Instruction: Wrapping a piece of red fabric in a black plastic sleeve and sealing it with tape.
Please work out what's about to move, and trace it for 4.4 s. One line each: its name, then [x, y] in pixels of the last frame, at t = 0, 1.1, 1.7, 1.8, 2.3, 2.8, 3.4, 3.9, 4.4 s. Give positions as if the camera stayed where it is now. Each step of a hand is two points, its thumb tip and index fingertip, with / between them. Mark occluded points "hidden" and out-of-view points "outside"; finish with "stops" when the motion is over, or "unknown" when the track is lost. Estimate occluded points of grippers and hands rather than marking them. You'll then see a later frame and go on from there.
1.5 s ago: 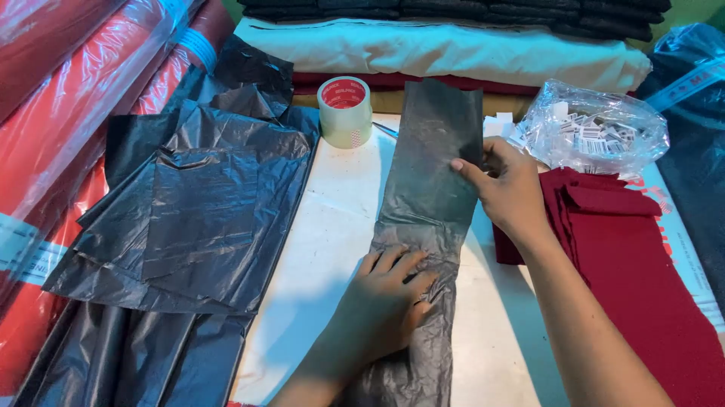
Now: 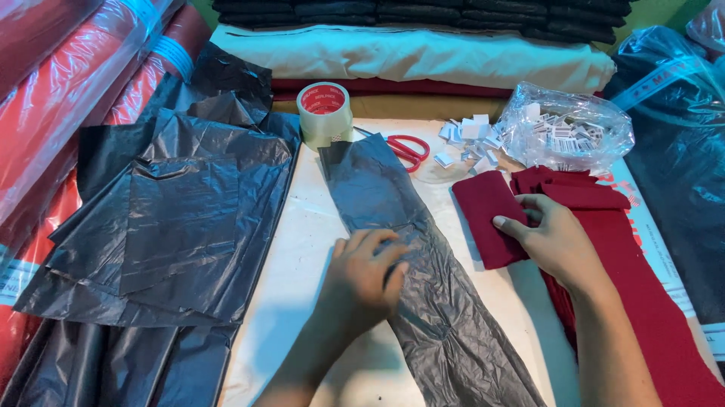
black plastic sleeve: [425, 277] [407, 264] [400, 243] [401, 242] [469, 336] [464, 345] [460, 344] [456, 342] [433, 304]
small folded red fabric: [493, 218] [430, 312] [429, 309] [429, 310] hidden hidden hidden hidden hidden
left hand: [404, 267]/[407, 250] [338, 178]/[334, 155] [377, 178]/[371, 160] [397, 206]/[398, 187] [433, 393]/[454, 394] [421, 280]/[425, 272] [448, 283]/[415, 259] [445, 282]/[414, 265] [411, 249]/[392, 238]
right hand: [495, 218]/[514, 198] [444, 321]/[448, 296] [423, 343]/[424, 302] [423, 343]/[424, 300] [528, 394]/[566, 315] outside/[529, 381] [527, 399]/[514, 387] [455, 397]/[453, 383] [453, 375]/[445, 342]

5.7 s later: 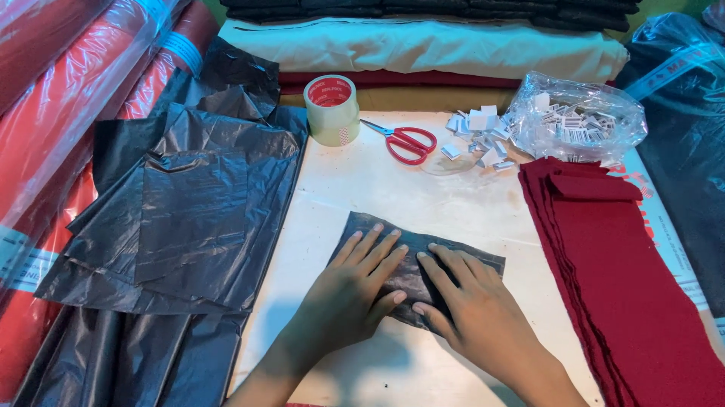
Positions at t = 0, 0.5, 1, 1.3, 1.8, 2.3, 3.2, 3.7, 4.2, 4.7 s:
left hand: [404, 294]/[407, 249] [392, 272]/[395, 238] [403, 301]/[407, 258] [405, 304]/[407, 259] [404, 302]/[405, 262] [360, 225]/[378, 207] [358, 214]/[366, 215] [350, 212]/[360, 211] [350, 214]/[356, 212] [354, 213]/[362, 208]
right hand: [420, 307]/[421, 254] [443, 265]/[441, 229] [412, 233]/[421, 231] [412, 239]/[415, 231] [407, 234]/[409, 224] [405, 232]/[405, 229] [439, 245]/[435, 244] [452, 253]/[440, 251] [454, 256]/[443, 252] [446, 253]/[442, 255]

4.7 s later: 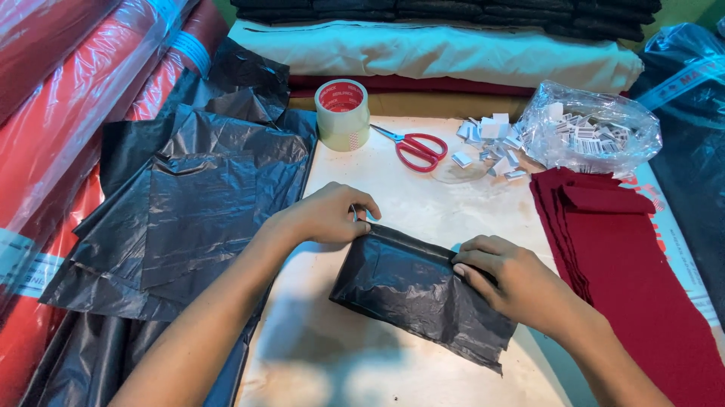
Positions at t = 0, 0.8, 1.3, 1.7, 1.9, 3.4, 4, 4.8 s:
clear tape roll: [342, 106] [342, 106] [342, 106] [342, 106] [342, 106] [362, 147] [403, 225] [412, 221]
left hand: [367, 225]/[375, 220] [383, 246]/[379, 243] [377, 259]/[376, 258] [376, 267]/[360, 267] [400, 294]/[396, 263] [416, 321]/[415, 275] [418, 313]/[413, 281] [414, 232]/[413, 200]
right hand: [462, 268]/[457, 270] [461, 281]/[467, 276] [466, 282]/[462, 276] [468, 277]/[465, 276] [468, 283]/[463, 278] [385, 167]/[386, 165] [427, 238]/[420, 206] [437, 241]/[430, 214]

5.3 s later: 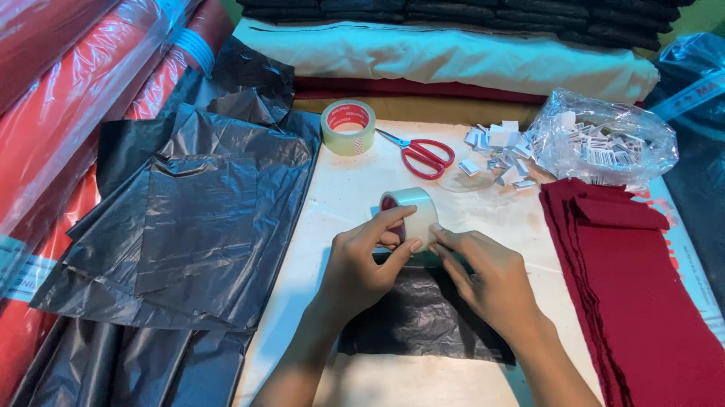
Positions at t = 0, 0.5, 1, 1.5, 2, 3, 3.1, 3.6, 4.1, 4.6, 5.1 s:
clear tape roll: [409, 220] [430, 216] [434, 214] [434, 213] [435, 211] [410, 209] [417, 211] [408, 222] [407, 235] [416, 257] [403, 260]
left hand: [417, 239]/[414, 206] [436, 260]/[442, 236] [440, 264]/[443, 237] [438, 264]/[440, 236] [436, 261]/[438, 238] [418, 256]/[440, 223] [417, 254]/[437, 221] [417, 252]/[425, 224] [414, 252]/[403, 201] [420, 268]/[411, 212] [405, 253]/[403, 204]
right hand: [441, 253]/[432, 237] [460, 245]/[447, 246] [466, 255]/[456, 245] [463, 249]/[453, 245] [459, 252]/[456, 252] [447, 243]/[448, 240] [446, 250]/[449, 251] [425, 256]/[445, 246] [435, 260]/[445, 259] [439, 203]/[449, 202] [419, 201]/[431, 196]

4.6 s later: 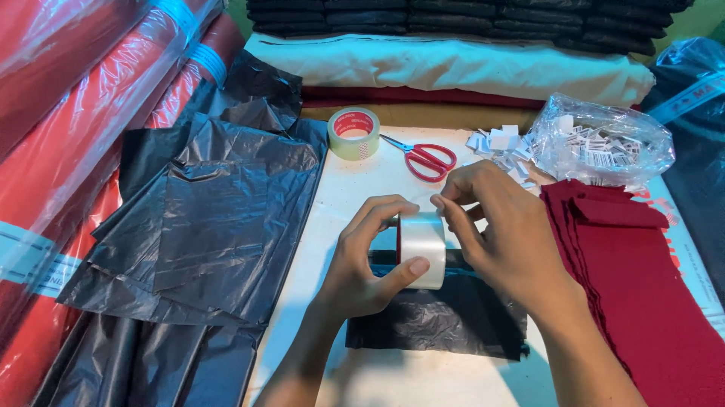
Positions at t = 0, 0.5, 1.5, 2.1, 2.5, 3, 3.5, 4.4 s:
clear tape roll: [420, 251] [409, 255] [399, 267] [399, 269] [407, 283] [408, 284] [399, 281] [345, 207]
red-handled scissors: [420, 157] [420, 157] [436, 150] [507, 244] [493, 248] [490, 249] [506, 232] [456, 196]
left hand: [424, 263]/[415, 211] [410, 249]/[408, 204] [401, 255]/[402, 212] [397, 253]/[400, 211] [413, 270]/[414, 220] [416, 274]/[417, 223] [405, 269]/[404, 201] [404, 241]/[416, 225]
right hand: [441, 202]/[450, 201] [423, 201]/[435, 197] [451, 153]/[447, 131] [495, 263]/[461, 229] [484, 272]/[460, 235] [482, 273]/[458, 237] [482, 251]/[472, 219] [434, 258]/[428, 250]

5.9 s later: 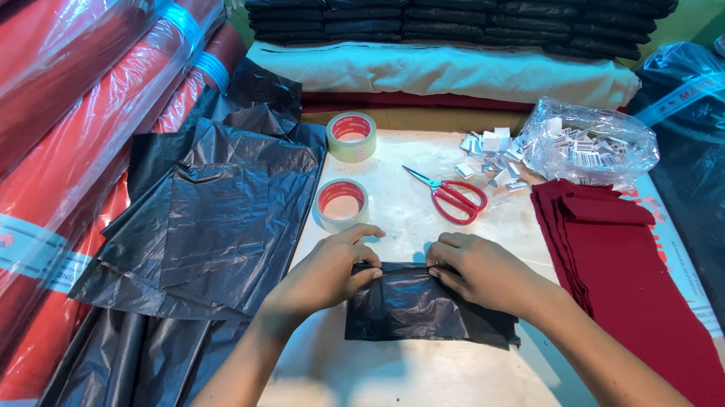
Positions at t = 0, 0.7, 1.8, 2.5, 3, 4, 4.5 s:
black plastic sleeve: [431, 303] [436, 304] [419, 309] [416, 308] [420, 309] stops
left hand: [379, 272]/[381, 270] [402, 297]/[414, 280] [373, 290]/[372, 262] [368, 314]/[371, 288] [403, 331]/[399, 288] [371, 334]/[380, 294] [392, 332]/[392, 295]
right hand: [437, 272]/[434, 268] [444, 288]/[437, 279] [428, 272]/[426, 275] [430, 288]/[429, 286] [435, 300]/[434, 292] [393, 270]/[399, 275] [395, 271]/[401, 277]

